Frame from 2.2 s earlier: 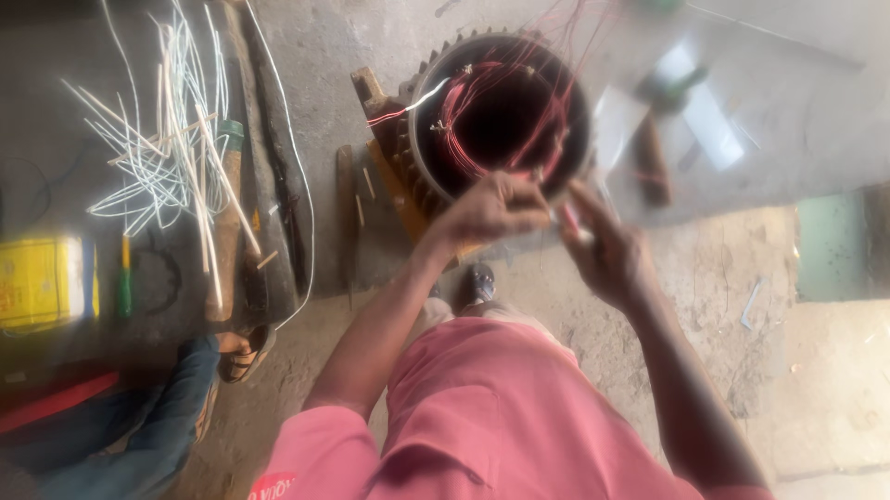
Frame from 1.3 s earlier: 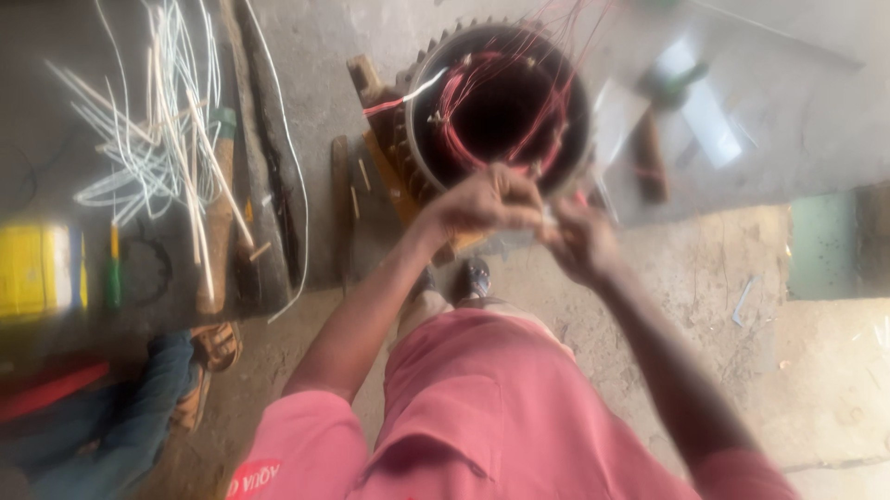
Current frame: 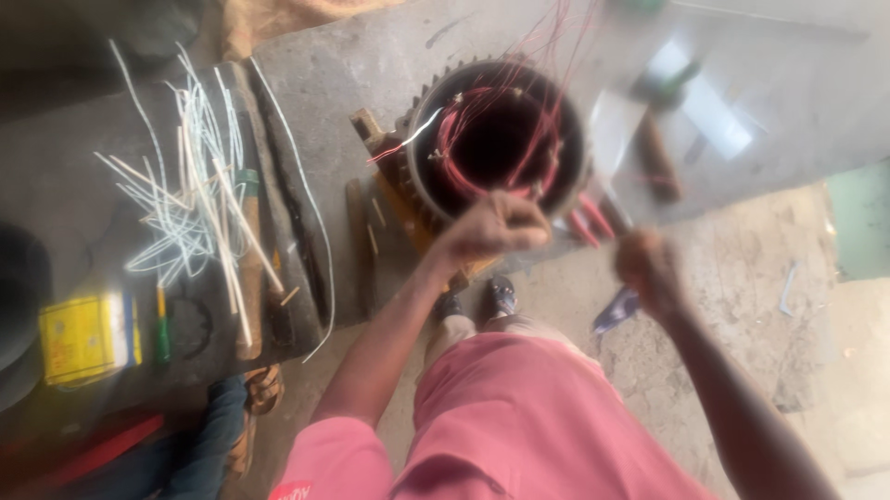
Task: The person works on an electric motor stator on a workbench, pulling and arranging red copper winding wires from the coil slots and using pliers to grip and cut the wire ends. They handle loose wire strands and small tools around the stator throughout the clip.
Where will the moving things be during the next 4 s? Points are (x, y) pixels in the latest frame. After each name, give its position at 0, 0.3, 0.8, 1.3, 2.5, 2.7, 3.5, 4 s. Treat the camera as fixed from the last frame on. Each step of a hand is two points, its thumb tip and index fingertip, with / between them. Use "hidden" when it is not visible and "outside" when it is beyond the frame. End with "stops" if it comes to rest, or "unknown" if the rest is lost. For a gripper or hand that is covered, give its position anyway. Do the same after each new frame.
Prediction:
blue-handled scissors: (634, 282) (606, 223) (615, 266) (629, 239) (622, 271) (578, 263) (634, 262) (611, 258)
red copper winding wire ends: (542, 222) (546, 211) (548, 199) (554, 195) (548, 182) (540, 181) (537, 188) (536, 188)
left hand: (539, 239)/(542, 242) (542, 233)/(541, 239) (548, 214)/(543, 223) (549, 211)/(550, 219) (545, 192)/(538, 205) (538, 195)/(540, 205) (536, 205)/(533, 211) (536, 206)/(532, 214)
right hand: (616, 231)/(605, 236) (553, 230)/(557, 225) (580, 249)/(566, 218) (586, 223)/(577, 202) (597, 226)/(582, 199) (557, 214)/(546, 191) (625, 193)/(622, 186) (598, 205)/(590, 221)

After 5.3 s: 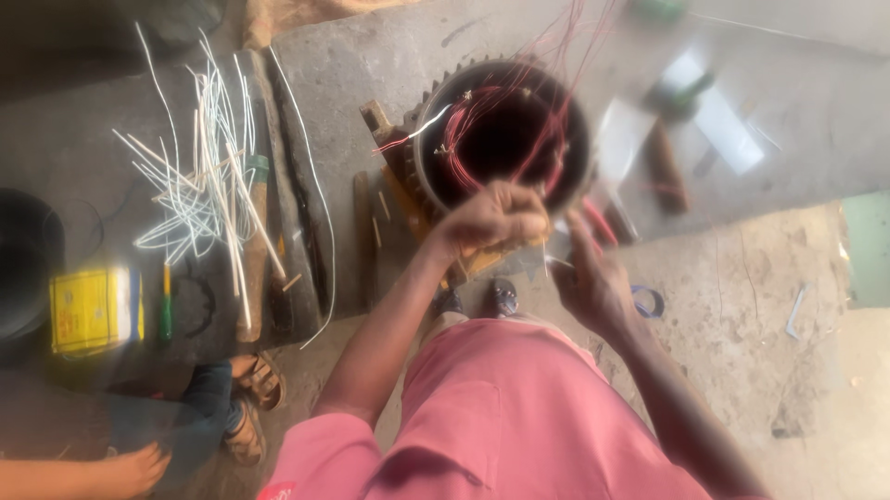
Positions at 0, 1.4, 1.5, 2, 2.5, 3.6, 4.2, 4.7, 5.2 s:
blue-handled scissors: (601, 281) (605, 255) (603, 273) (610, 323) (693, 283) (673, 308) (649, 255) (631, 217) (565, 222)
red copper winding wire ends: (544, 225) (551, 215) (552, 213) (547, 226) (541, 228) (545, 240) (552, 230) (556, 227) (545, 202)
left hand: (540, 228)/(534, 236) (547, 230)/(546, 234) (545, 234)/(544, 238) (546, 230)/(547, 232) (536, 233)/(528, 240) (550, 249)/(537, 265) (545, 251)/(542, 251) (549, 248)/(544, 252) (544, 228)/(551, 236)
right hand: (567, 259)/(573, 210) (579, 225)/(572, 226) (583, 212)/(577, 227) (584, 277)/(578, 246) (696, 222)/(686, 214) (675, 253)/(671, 240) (586, 277)/(596, 215) (566, 262)/(573, 237) (553, 188)/(553, 205)

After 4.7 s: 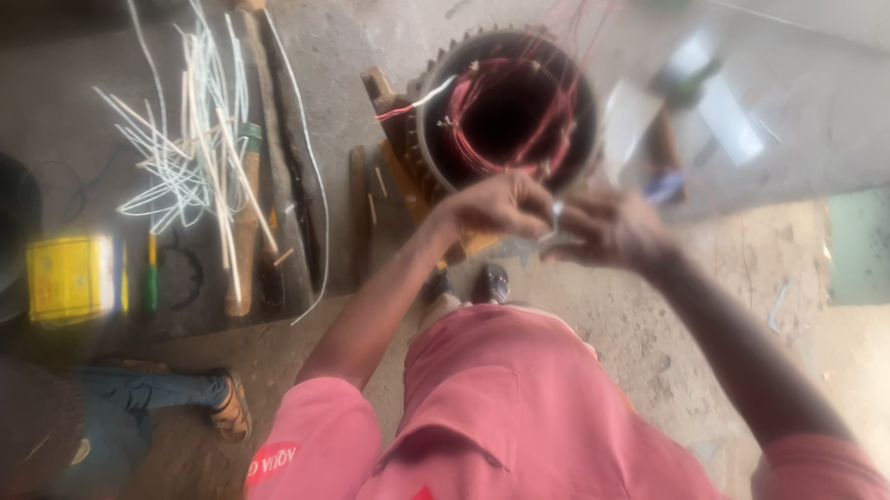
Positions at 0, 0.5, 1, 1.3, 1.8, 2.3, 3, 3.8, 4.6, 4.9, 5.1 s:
blue-handled scissors: (626, 206) (559, 209) (558, 229) (551, 268) (603, 273) (685, 185) (660, 222) (590, 258) (605, 308) (606, 251) (688, 238)
red copper winding wire ends: (551, 212) (541, 186) (531, 194) (524, 203) (545, 205) (551, 209) (564, 214) (564, 206) (553, 195) (566, 209) (564, 206)
left hand: (543, 234)/(538, 238) (541, 213)/(546, 221) (525, 196)/(528, 207) (530, 216)/(519, 225) (539, 227)/(535, 232) (544, 226)/(542, 231) (552, 231)/(558, 233) (565, 223)/(557, 227) (549, 218)/(537, 230) (555, 227)/(560, 230) (559, 224)/(562, 231)
right hand: (559, 250)/(566, 224) (549, 173)/(547, 190) (528, 236)/(530, 208) (554, 218)/(549, 240) (599, 233)/(595, 237) (582, 263)/(589, 227) (571, 242)/(587, 227) (560, 239)/(574, 194) (638, 241)/(608, 266) (577, 234)/(584, 223) (599, 249)/(629, 229)

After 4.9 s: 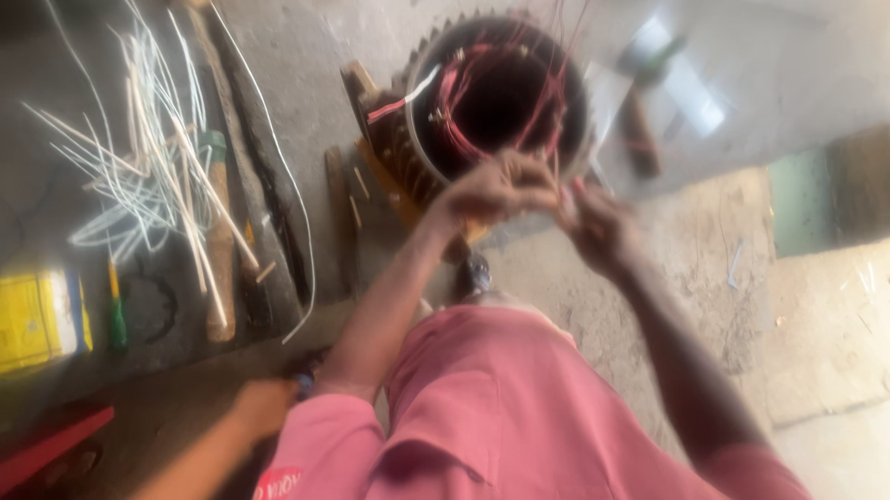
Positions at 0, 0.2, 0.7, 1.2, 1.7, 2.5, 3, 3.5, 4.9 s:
blue-handled scissors: (598, 225) (679, 205) (627, 180) (659, 166) (589, 267) (649, 191) (575, 257) (610, 244) (686, 207)
red copper winding wire ends: (558, 186) (559, 183) (555, 178) (556, 186) (555, 182) (545, 184) (540, 169) (546, 175) (543, 179)
left hand: (552, 205)/(556, 208) (556, 202)/(559, 209) (550, 196)/(555, 197) (552, 202)/(553, 204) (551, 200)/(551, 207) (540, 205)/(537, 208) (543, 188)/(533, 196) (544, 194)/(532, 202) (540, 199)/(537, 205)
right hand: (568, 211)/(574, 199) (593, 224)/(620, 201) (551, 206)/(559, 180) (556, 234)/(591, 204) (589, 199)/(575, 211) (556, 221)/(559, 191) (527, 241)/(543, 197) (578, 200)/(593, 179) (583, 232)/(608, 223)

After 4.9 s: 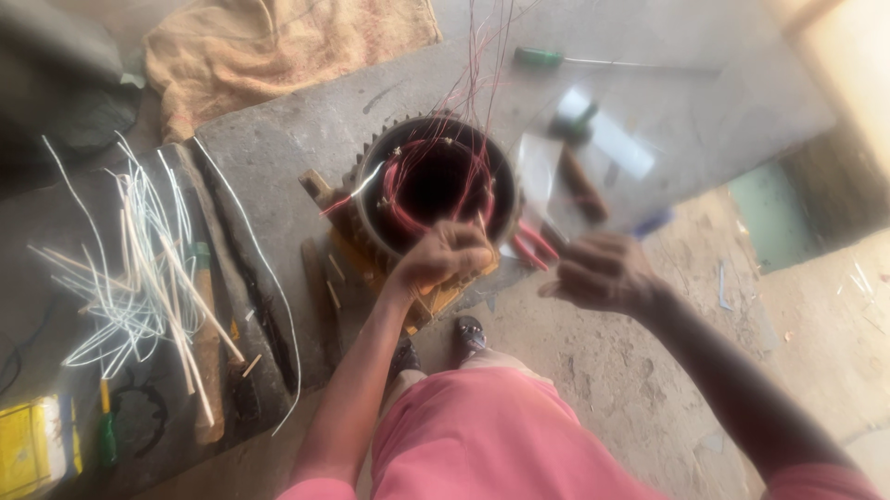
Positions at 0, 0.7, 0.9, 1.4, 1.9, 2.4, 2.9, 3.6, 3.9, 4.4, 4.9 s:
blue-handled scissors: (616, 247) (508, 321) (595, 336) (565, 317) (518, 328) (574, 345) (528, 335) (570, 320) (582, 233) (583, 218) (610, 238)
red copper winding wire ends: (487, 242) (492, 255) (487, 257) (488, 251) (489, 250) (489, 256) (493, 257) (503, 259) (505, 255) stops
left hand: (487, 259)/(486, 265) (493, 259)/(493, 260) (487, 257)/(490, 267) (485, 265)/(485, 274) (490, 249)/(488, 260) (491, 255)/(494, 265) (494, 265)/(495, 275) (493, 272)/(501, 274) (502, 270)/(506, 274) (507, 273)/(513, 276) (498, 267)/(497, 272)
right hand: (534, 282)/(553, 271) (504, 261)/(503, 291) (608, 249)/(601, 284) (552, 270)/(552, 291) (508, 274)/(500, 245) (571, 278)/(565, 253) (511, 284)/(512, 273) (562, 290)/(556, 287) (505, 288)/(509, 256) (515, 271)/(521, 246) (550, 303)/(571, 266)

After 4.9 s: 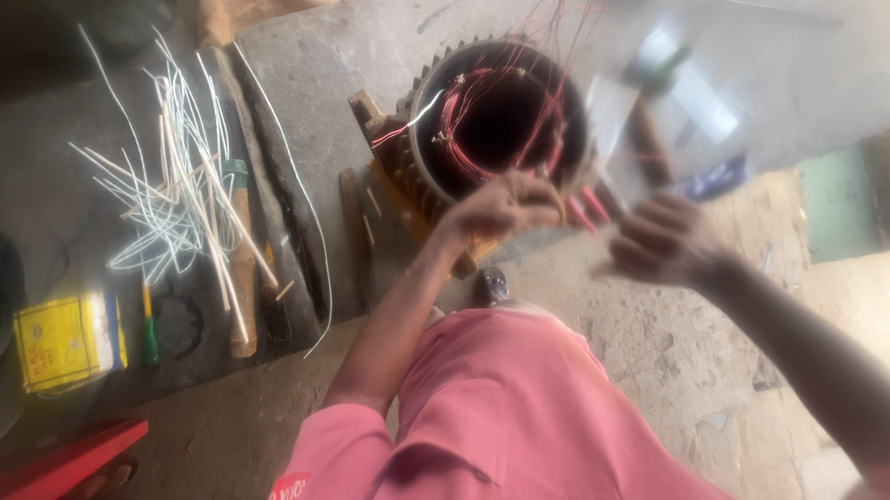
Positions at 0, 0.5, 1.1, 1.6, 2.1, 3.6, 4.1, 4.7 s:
blue-handled scissors: (677, 206) (547, 291) (644, 249) (660, 256) (611, 232) (565, 251) (612, 248) (685, 250)
left hand: (551, 222)/(550, 227) (561, 216)/(565, 219) (545, 233)/(547, 239) (543, 219)/(544, 225) (547, 222)/(551, 227) (551, 210)/(559, 215) (557, 221)/(564, 225) (564, 225)/(571, 219)
right hand: (596, 266)/(626, 230) (570, 225)/(568, 259) (574, 246)/(602, 252) (571, 260)/(593, 224) (555, 225)/(556, 227) (564, 219)/(568, 193) (585, 246)/(598, 215) (643, 229)/(670, 245)

